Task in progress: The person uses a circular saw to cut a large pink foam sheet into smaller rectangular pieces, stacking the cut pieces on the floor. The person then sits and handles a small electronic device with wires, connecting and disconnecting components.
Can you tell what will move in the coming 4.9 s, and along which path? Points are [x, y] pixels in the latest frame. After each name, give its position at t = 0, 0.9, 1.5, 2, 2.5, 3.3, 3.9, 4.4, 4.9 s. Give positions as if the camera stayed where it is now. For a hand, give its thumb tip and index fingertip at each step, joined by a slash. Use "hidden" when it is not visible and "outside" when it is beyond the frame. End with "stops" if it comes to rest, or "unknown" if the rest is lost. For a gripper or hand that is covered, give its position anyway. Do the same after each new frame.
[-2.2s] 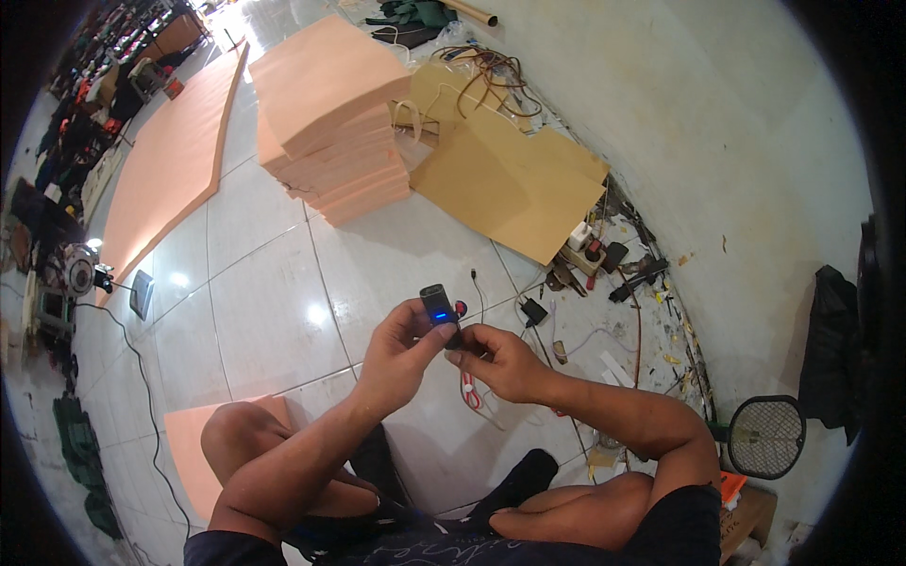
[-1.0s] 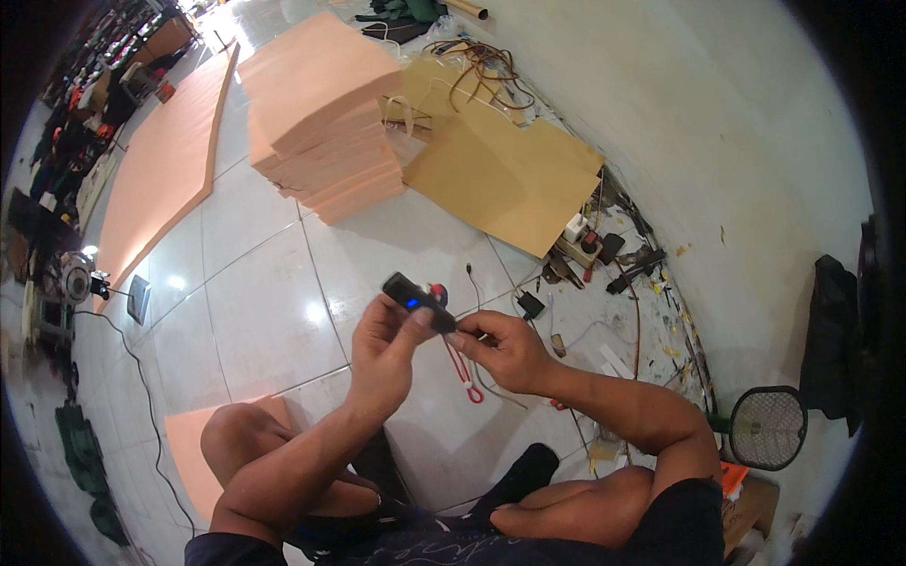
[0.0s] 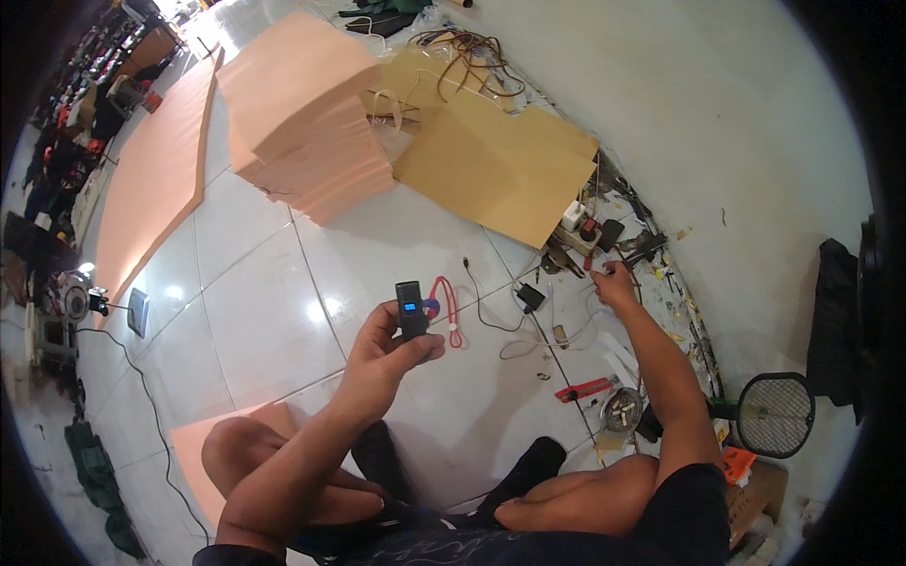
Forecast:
small black electronic device with red and blue lanyard: [411, 313] [410, 314] [413, 314] [418, 318] [424, 326] [409, 321] [415, 343] stops
thin gray charging cable: [532, 327] [512, 300] [495, 316] [481, 327] hidden hidden hidden hidden hidden
left hand: [428, 341]/[420, 309] [427, 340]/[421, 314] [429, 340]/[423, 313] [430, 346]/[427, 318] [422, 351]/[433, 321] [426, 343]/[416, 314] [429, 351]/[421, 329] stops
right hand: [592, 273]/[604, 267] [581, 279]/[595, 271] [550, 275]/[555, 270] [455, 339]/[441, 300] [453, 346]/[447, 323] [450, 352]/[444, 323] [457, 351]/[446, 325] stops

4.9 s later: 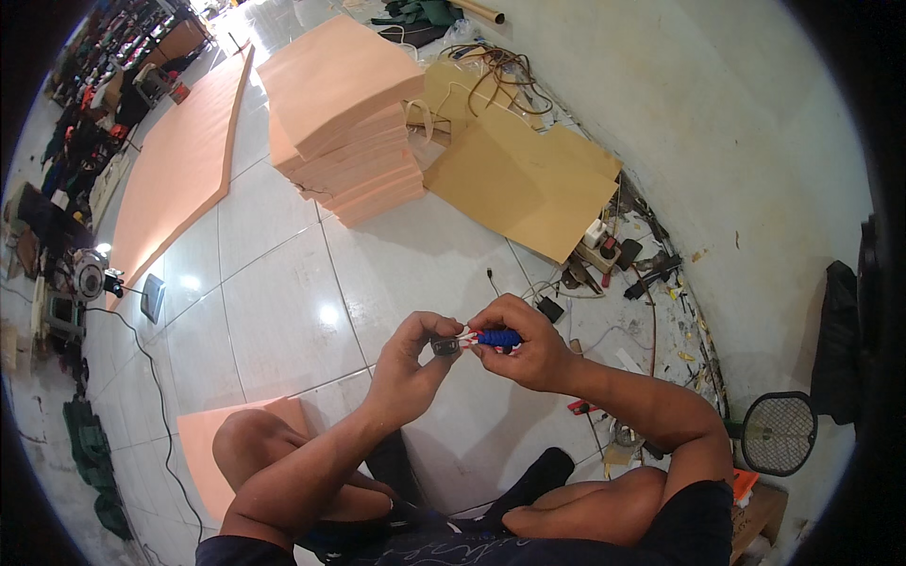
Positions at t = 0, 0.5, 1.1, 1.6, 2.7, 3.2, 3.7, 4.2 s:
small black electronic device with red and blue lanyard: [446, 345] [448, 344] [444, 328] [443, 328] [443, 334] [441, 327] stops
right hand: [483, 352]/[475, 326] [482, 351]/[476, 326] [480, 352]/[481, 333] [482, 354]/[486, 339] [485, 357]/[490, 343] [491, 349]/[497, 336] [496, 347]/[504, 335] [507, 343]/[516, 333]

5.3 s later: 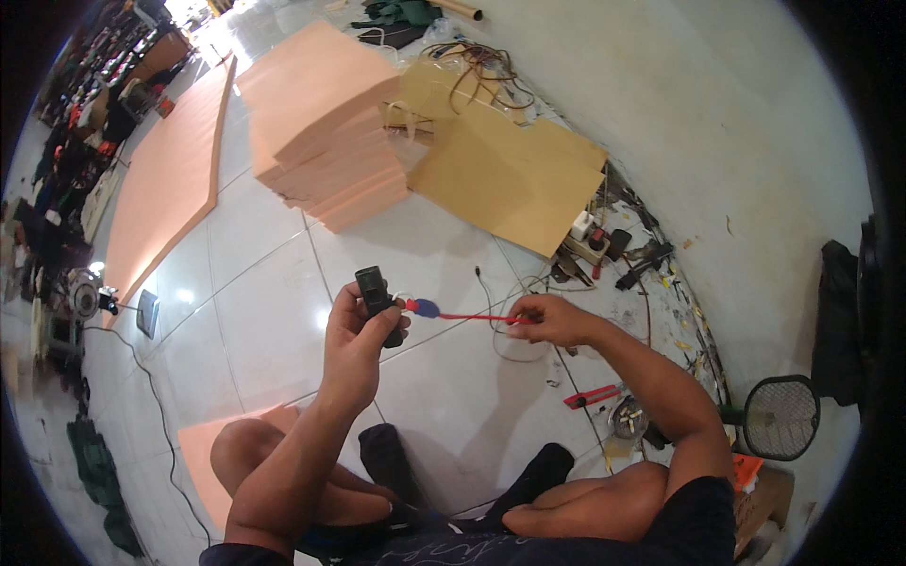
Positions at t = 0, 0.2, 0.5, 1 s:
small black electronic device with red and blue lanyard: [378, 303] [382, 314] [417, 330] [378, 267]
left hand: [391, 311]/[381, 285] [401, 323]/[393, 293] [436, 341]/[426, 313] [388, 274]/[368, 243]
right hand: [510, 333]/[514, 329] [480, 357]/[484, 348] [472, 347]/[466, 298] [572, 305]/[573, 301]

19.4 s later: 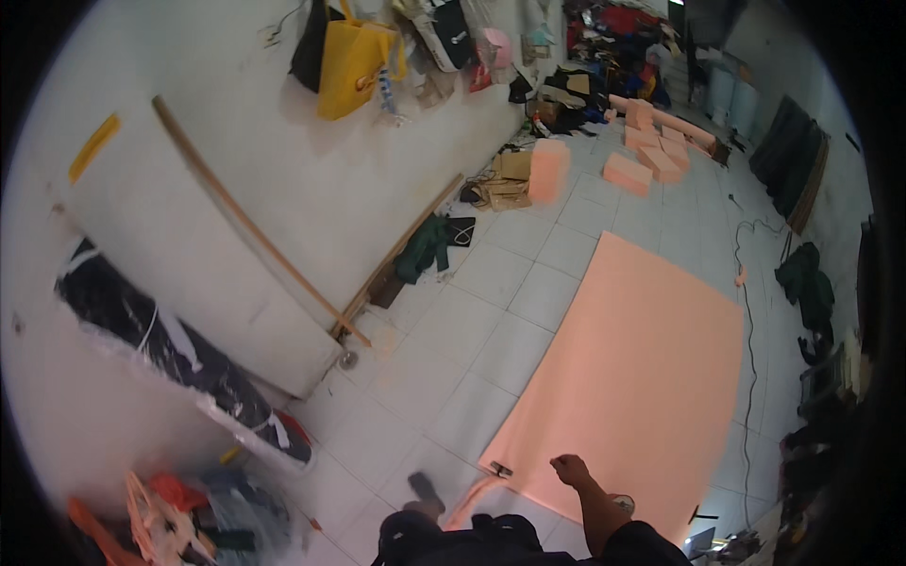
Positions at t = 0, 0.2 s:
left hand: outside [355, 528]/[353, 531]
right hand: [553, 468]/[555, 471] [530, 424]/[535, 429]

